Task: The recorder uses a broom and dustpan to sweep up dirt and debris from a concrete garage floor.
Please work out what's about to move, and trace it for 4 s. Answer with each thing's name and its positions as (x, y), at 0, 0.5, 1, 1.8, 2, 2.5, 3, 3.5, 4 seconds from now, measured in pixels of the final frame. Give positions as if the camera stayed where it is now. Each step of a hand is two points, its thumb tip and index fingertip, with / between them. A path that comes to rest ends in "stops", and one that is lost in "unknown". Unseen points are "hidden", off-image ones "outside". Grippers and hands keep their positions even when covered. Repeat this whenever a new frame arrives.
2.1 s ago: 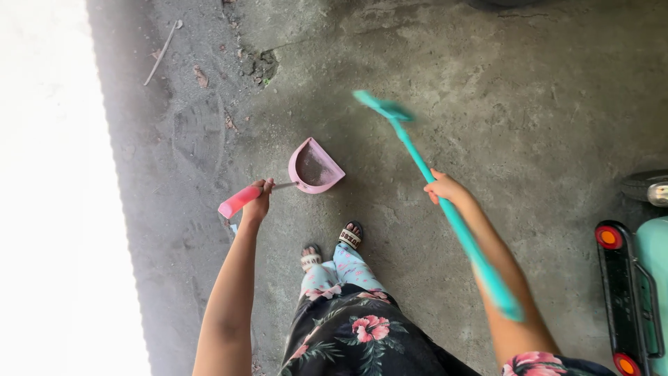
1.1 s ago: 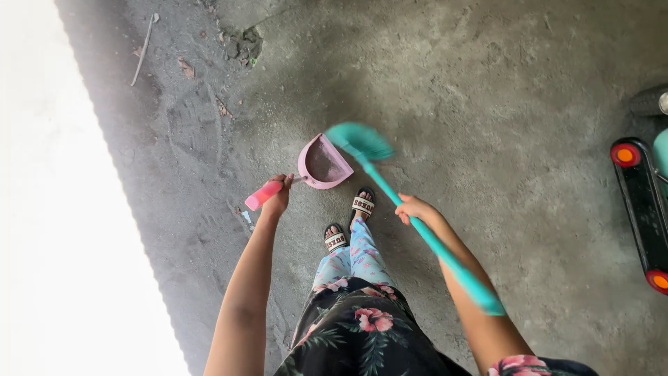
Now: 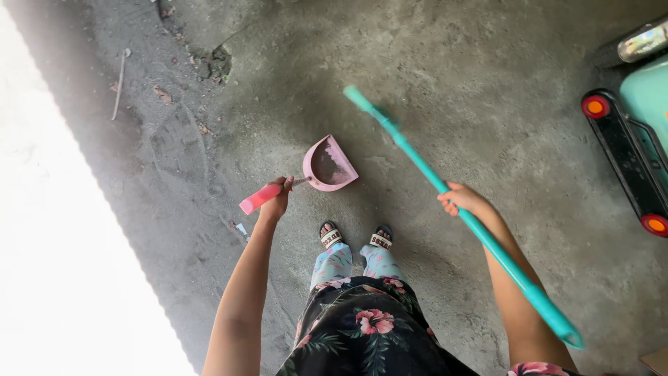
teal broom: (424, 168) (429, 191) (467, 169) (410, 156) (388, 197) (409, 188) (406, 235) (386, 244) (413, 219)
pink long-handled dustpan: (326, 167) (360, 173) (367, 176) (330, 221) (323, 233) (322, 244) (323, 248) (324, 252) (328, 254)
left hand: (292, 176)/(290, 190) (336, 181)/(333, 193) (339, 181)/(336, 193) (298, 244)/(303, 255) (296, 257)/(300, 268) (293, 269)/(297, 280) (294, 272)/(296, 279) (293, 271)/(294, 279) (299, 272)/(299, 277)
right hand: (436, 199)/(437, 195) (433, 211)/(440, 210) (464, 196)/(465, 184) (415, 180)/(415, 172) (401, 218)/(402, 213) (417, 212)/(413, 197) (429, 252)/(425, 242) (399, 263)/(399, 255) (417, 244)/(420, 242)

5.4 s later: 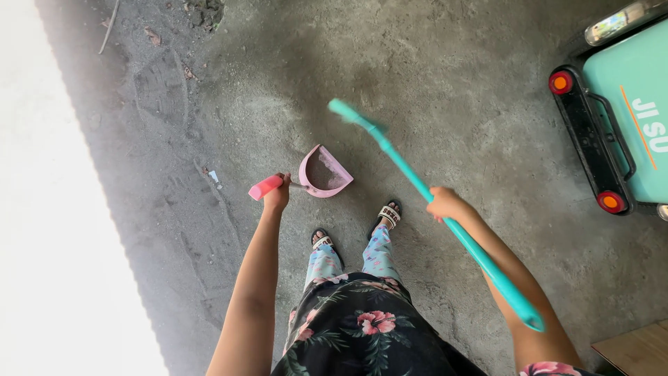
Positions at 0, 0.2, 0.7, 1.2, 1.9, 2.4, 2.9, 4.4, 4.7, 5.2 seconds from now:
teal broom: (411, 175) (411, 169) (406, 163) (389, 197) (356, 192) (352, 159) (342, 136) (319, 79) (303, 76) (346, 131)
pink long-handled dustpan: (320, 174) (320, 175) (320, 175) (317, 178) (287, 193) (274, 189) (262, 167) (250, 125) (260, 156) (284, 197)
left hand: (289, 172)/(288, 181) (289, 172)/(287, 181) (288, 171)/(288, 180) (286, 173)/(284, 183) (250, 196)/(252, 206) (235, 199)/(238, 208) (223, 181)/(228, 191) (228, 160)/(239, 171) (245, 202)/(257, 209) (266, 235)/(278, 241)
right hand: (432, 208)/(429, 197) (413, 198)/(414, 197) (423, 197)/(422, 193) (404, 218)/(406, 216) (378, 211)/(376, 205) (361, 186)/(363, 183) (365, 158)/(366, 153) (350, 81)/(345, 83) (327, 90)/(328, 87) (374, 128)/(367, 128)

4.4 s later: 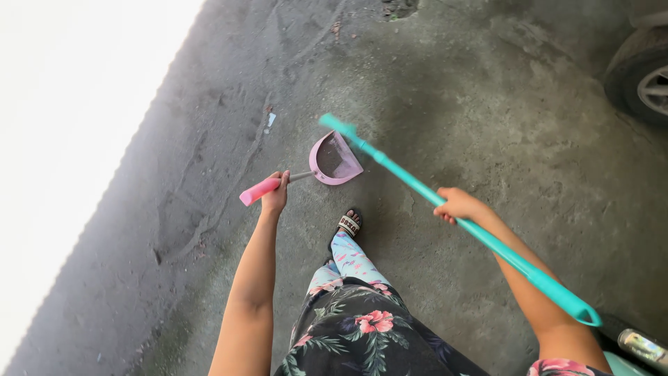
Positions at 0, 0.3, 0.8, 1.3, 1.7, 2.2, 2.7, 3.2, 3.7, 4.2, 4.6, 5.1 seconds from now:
teal broom: (415, 184) (408, 163) (390, 246) (369, 226) (367, 212) (321, 235) outside outside outside outside outside outside
pink long-handled dustpan: (332, 162) (313, 195) (297, 237) (289, 262) (291, 270) (281, 335) outside outside outside outside outside outside
left hand: (289, 171)/(288, 183) (267, 216)/(270, 227) (256, 252)/(260, 261) (255, 290)/(260, 300) (256, 303)/(264, 311) (286, 365)/(282, 367) outside outside outside outside outside outside
right hand: (433, 215)/(429, 208) (412, 192)/(414, 189) (411, 269)/(406, 261) (388, 251)/(391, 249) (398, 231)/(394, 224) (334, 253)/(327, 246) outside outside outside outside outside outside

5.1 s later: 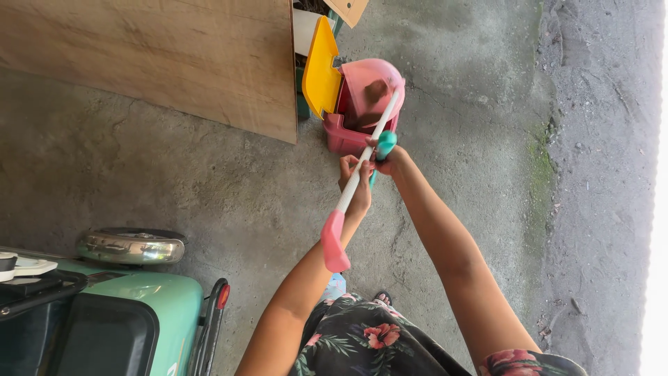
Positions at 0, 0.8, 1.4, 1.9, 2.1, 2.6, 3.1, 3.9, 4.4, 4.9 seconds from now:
teal broom: (383, 149) (416, 160) (499, 287) outside outside outside outside outside outside outside
pink long-handled dustpan: (378, 96) (407, 90) (524, 244) outside outside outside outside outside outside outside
left hand: (365, 159)/(361, 162) (392, 165)/(395, 166) (508, 284)/(510, 277) outside outside outside outside outside outside outside
right hand: (366, 137)/(370, 144) (394, 136)/(394, 143) (495, 253)/(486, 250) outside outside outside outside outside outside outside

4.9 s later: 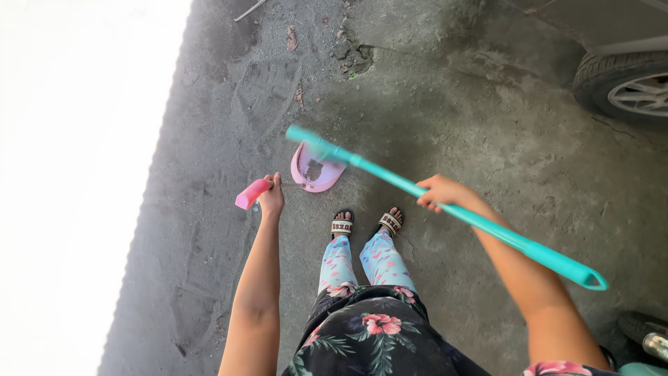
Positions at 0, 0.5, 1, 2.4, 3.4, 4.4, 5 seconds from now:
teal broom: (405, 185) (391, 197) (506, 161) (458, 85) (497, 37) outside (397, 34)
pink long-handled dustpan: (313, 170) (329, 174) (404, 132) (411, 24) outside outside outside
left hand: (278, 172)/(279, 182) (301, 171)/(298, 180) (365, 119)/(358, 129) (376, 14)/(369, 29) outside outside outside
right hand: (418, 203)/(409, 198) (398, 211)/(398, 209) (502, 187)/(501, 186) (458, 111)/(460, 108) (493, 18)/(494, 25) outside (383, 30)/(386, 33)

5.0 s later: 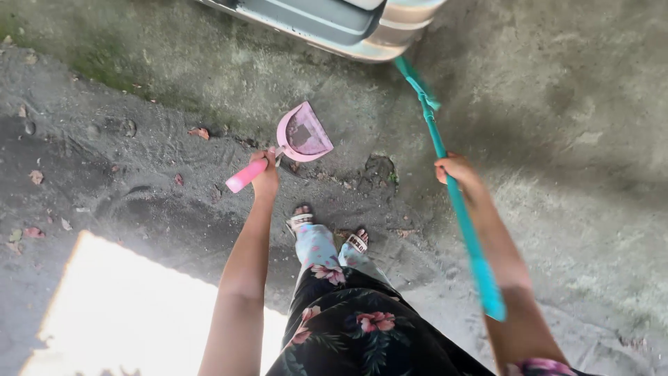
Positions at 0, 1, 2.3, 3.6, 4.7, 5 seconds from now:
teal broom: (439, 149) (322, 191) (353, 180) (332, 122) (273, 135) (279, 123)
pink long-handled dustpan: (301, 136) (258, 131) (282, 175) (225, 108) (193, 93) (182, 93)
left hand: (273, 147)/(270, 156) (247, 155)/(242, 161) (265, 190)/(263, 201) (205, 132)/(208, 142) (175, 103)/(175, 116) (159, 97)/(164, 108)
right hand: (432, 163)/(433, 160) (321, 197)/(325, 197) (347, 196)/(351, 190) (325, 133)/(326, 133) (273, 145)/(277, 144) (282, 132)/(281, 133)

